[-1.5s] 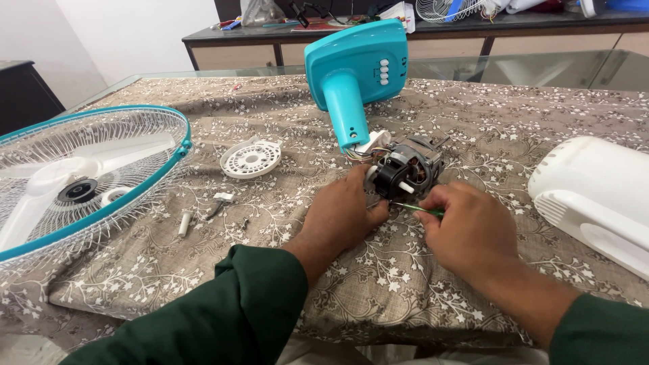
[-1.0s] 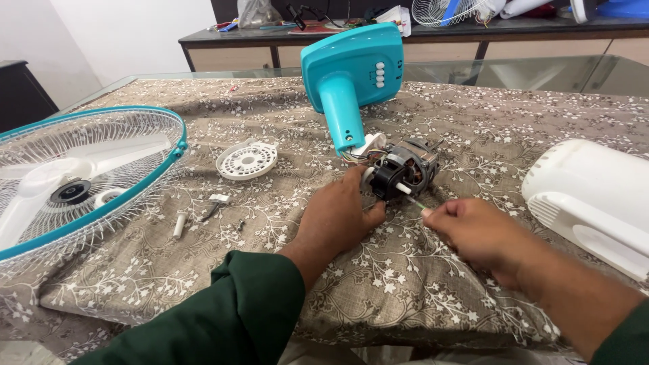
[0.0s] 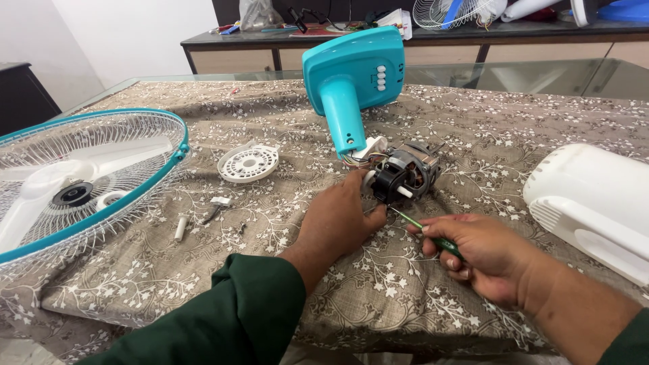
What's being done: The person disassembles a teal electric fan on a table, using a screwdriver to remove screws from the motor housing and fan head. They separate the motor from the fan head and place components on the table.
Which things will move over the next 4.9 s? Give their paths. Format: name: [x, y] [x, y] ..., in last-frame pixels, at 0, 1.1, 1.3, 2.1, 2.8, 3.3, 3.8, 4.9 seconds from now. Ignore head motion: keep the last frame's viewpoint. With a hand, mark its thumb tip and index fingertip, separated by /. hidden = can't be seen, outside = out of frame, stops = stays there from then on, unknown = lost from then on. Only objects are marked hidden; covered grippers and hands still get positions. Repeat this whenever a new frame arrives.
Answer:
green-handled screwdriver: [430, 233] [426, 217] [418, 215] [423, 221] [418, 217] [420, 213] [429, 212] [430, 215]
right hand: [431, 229]/[416, 233] [414, 223]/[420, 216] [423, 216]/[424, 223] [427, 231]/[415, 217] [417, 213]/[421, 230] [423, 209]/[428, 225] [420, 213]/[429, 215] [418, 220]/[421, 210]

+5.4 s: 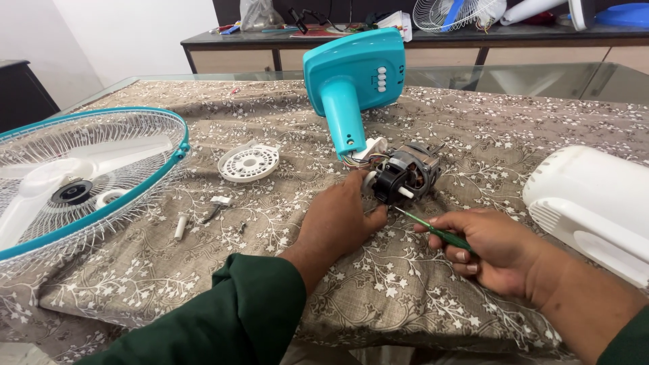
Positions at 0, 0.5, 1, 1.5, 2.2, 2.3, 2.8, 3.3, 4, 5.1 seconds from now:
green-handled screwdriver: [434, 230] [432, 231] [430, 220] [430, 214] [423, 219] [424, 221] [427, 224] [420, 216] [435, 226] [427, 224]
right hand: [438, 221]/[426, 230] [433, 221]/[426, 230] [420, 229]/[422, 221] [419, 217]/[425, 216] [427, 218]/[419, 224] [427, 219]/[419, 227] [429, 221]/[424, 228] [420, 219]/[414, 217] [437, 213]/[421, 217] [411, 228]/[410, 221]

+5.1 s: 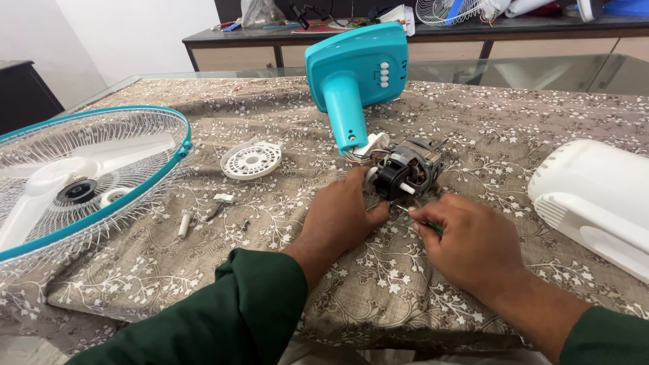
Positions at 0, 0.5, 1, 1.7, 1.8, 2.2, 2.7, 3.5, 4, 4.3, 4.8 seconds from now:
green-handled screwdriver: [430, 222] [417, 215] [428, 219] [429, 216] [430, 218] hidden hidden hidden [439, 225] [442, 235] [436, 230]
right hand: [414, 226]/[413, 219] [417, 214]/[415, 231] [411, 222]/[425, 223] [422, 219]/[423, 219] [415, 222]/[418, 216] [411, 219]/[418, 217] [399, 212]/[405, 215] [403, 219]/[409, 212] [444, 240]/[447, 223] [448, 252]/[449, 231] [431, 216]/[432, 233]

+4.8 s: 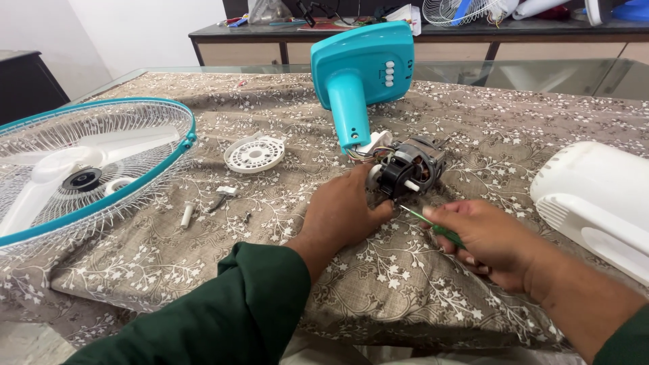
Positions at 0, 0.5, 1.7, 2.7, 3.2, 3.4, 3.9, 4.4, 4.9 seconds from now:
green-handled screwdriver: [436, 227] [437, 228] [424, 214] [418, 209] [434, 217] [421, 212] [423, 210] [419, 207] [426, 208]
left hand: [390, 208]/[365, 166] [390, 211]/[366, 169] [390, 210]/[365, 176] [390, 206]/[368, 178] stops
right hand: [431, 213]/[432, 230] [427, 216]/[422, 230] [426, 215]/[427, 227] [420, 212]/[428, 231] [419, 217]/[431, 218] [428, 213]/[430, 229] [424, 216]/[430, 220] stops

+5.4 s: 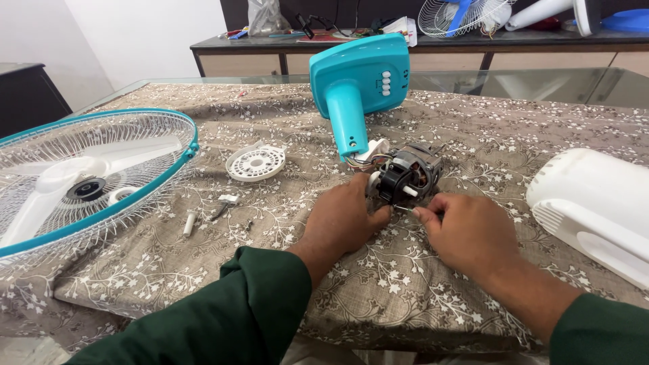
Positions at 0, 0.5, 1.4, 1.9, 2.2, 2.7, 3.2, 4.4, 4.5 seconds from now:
green-handled screwdriver: [418, 212] hidden hidden hidden hidden [437, 222] [437, 235] stops
right hand: [417, 213]/[433, 220] [400, 223]/[415, 219] [397, 218]/[404, 219] [398, 218]/[406, 215] [415, 229]/[421, 221] [441, 232]/[448, 233] [436, 223]/[434, 241] [444, 220]/[433, 241] [444, 218]/[431, 238]

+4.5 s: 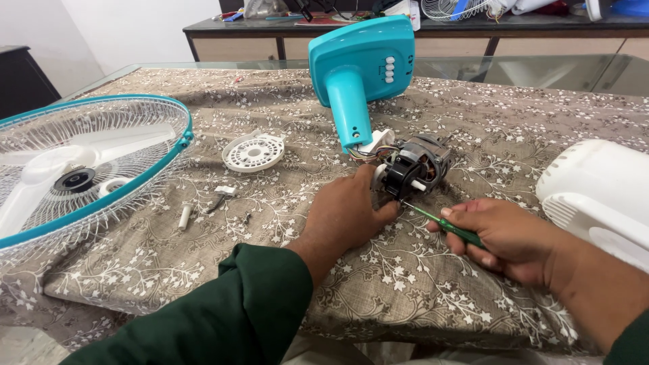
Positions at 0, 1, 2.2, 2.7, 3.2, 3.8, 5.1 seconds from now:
black plastic gearbox cover: [408, 179] [408, 179] [408, 179] [408, 179] [408, 179] [408, 179] [399, 230]
left hand: [394, 210]/[367, 181] [394, 211]/[367, 188] [394, 209]/[370, 179] [392, 212]/[369, 183] [389, 212]/[368, 180] [389, 213]/[368, 173] [380, 208]/[348, 169]
right hand: [449, 210]/[435, 230] [429, 218]/[438, 222] [402, 204]/[405, 211] [399, 209]/[402, 200] [401, 212]/[402, 204] [402, 209]/[405, 210] [417, 237]/[426, 242]

